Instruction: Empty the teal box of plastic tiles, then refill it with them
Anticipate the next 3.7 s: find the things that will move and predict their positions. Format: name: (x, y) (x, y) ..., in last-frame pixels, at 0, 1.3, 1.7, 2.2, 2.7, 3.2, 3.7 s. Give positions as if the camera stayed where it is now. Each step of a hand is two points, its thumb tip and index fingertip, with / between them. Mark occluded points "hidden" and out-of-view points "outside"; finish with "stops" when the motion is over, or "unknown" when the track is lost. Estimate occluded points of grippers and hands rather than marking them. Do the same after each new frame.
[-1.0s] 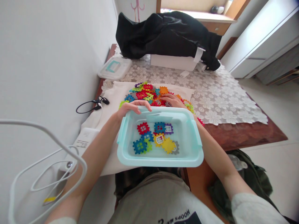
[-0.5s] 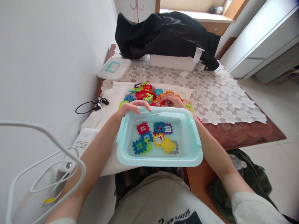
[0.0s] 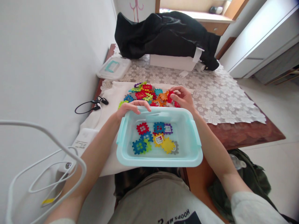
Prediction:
red and gray plastic tiles: (171, 97) (155, 148) stops
orange plastic tiles: (164, 96) (164, 97) (164, 98) (167, 97) (177, 100) (171, 127) (167, 136)
right hand: (170, 95)/(170, 92) (163, 103)/(161, 94) (165, 103)/(162, 95) (170, 97)/(164, 95) (177, 102)/(176, 94) (183, 106)/(173, 102) (162, 104)/(160, 99)

